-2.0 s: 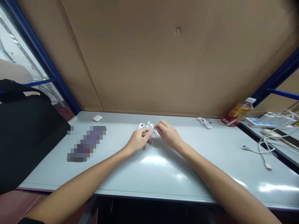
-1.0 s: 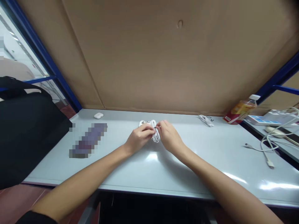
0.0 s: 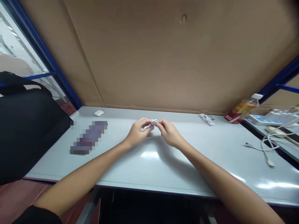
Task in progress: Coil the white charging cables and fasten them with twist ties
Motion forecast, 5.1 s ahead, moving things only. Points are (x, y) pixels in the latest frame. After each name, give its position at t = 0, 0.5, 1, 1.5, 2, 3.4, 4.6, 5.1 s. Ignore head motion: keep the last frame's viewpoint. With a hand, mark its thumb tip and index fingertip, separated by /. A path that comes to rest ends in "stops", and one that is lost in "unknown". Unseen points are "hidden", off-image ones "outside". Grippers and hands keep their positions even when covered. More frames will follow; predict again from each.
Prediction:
coiled white charging cable: (153, 123) (153, 125) (153, 131) (160, 142) (164, 147) (192, 151) stops
coiled white charging cable: (149, 122) (149, 122) (149, 122) (149, 122) (149, 122) (147, 128) (153, 126) (156, 124)
black twist tie: (155, 124) (157, 126) (159, 128) (172, 120) (173, 123) stops
black twist tie: (148, 125) (148, 125) (148, 125) (148, 125) hidden (152, 127) (155, 126) (158, 127)
left hand: (154, 126)/(156, 123) (153, 129)/(155, 129) (151, 132)/(153, 132) (154, 143)/(160, 146) (152, 138)/(159, 138) (155, 133)/(152, 126) (156, 127)/(151, 126) (156, 127)/(154, 124)
right hand: (158, 123)/(158, 129) (156, 129)/(157, 131) (159, 126)/(160, 131) (174, 121)/(176, 124) (162, 136)/(165, 136) (157, 128)/(156, 133) (157, 125)/(157, 128) (159, 127)/(161, 130)

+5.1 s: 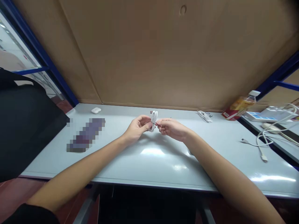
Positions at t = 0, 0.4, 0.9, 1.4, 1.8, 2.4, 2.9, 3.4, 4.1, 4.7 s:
coiled white charging cable: (154, 121) (155, 141) (158, 138) (164, 152) (178, 149) stops
coiled white charging cable: (138, 123) (138, 123) (138, 123) (141, 125) (144, 124) (149, 122) (156, 122) (151, 121) (147, 124) (139, 123)
black twist tie: (156, 124) (156, 134) (169, 117) (165, 119) stops
black twist tie: (138, 123) (138, 123) (138, 123) (142, 124) (144, 125) (149, 124) (153, 125) (152, 122) (152, 126) (151, 127)
left hand: (154, 124)/(151, 121) (152, 140)/(152, 136) (160, 139)/(156, 137) (146, 126)/(146, 124) (146, 127)/(144, 125) (150, 127)/(147, 125) (154, 127)/(150, 126) (151, 124)/(153, 122) (153, 126)/(148, 119) (140, 121)/(141, 113)
right hand: (157, 124)/(159, 127) (158, 132)/(158, 135) (176, 116)/(175, 119) (156, 141)/(160, 139) (176, 146)/(168, 144) (153, 128)/(151, 129) (155, 124)/(157, 128) (156, 124)/(155, 128) (152, 129)/(156, 134) (158, 126)/(157, 130)

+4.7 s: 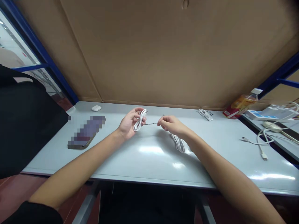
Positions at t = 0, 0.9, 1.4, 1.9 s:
coiled white charging cable: (140, 120) (164, 138) (183, 147) (183, 143)
black twist tie: (151, 124) (161, 124) (163, 122) (164, 120)
left hand: (141, 118)/(142, 110) (155, 136)/(161, 133) (149, 129)/(152, 130) (149, 130)/(153, 131)
right hand: (159, 123)/(158, 127) (161, 122)/(160, 124) (183, 142)/(176, 142) (165, 123)/(168, 124)

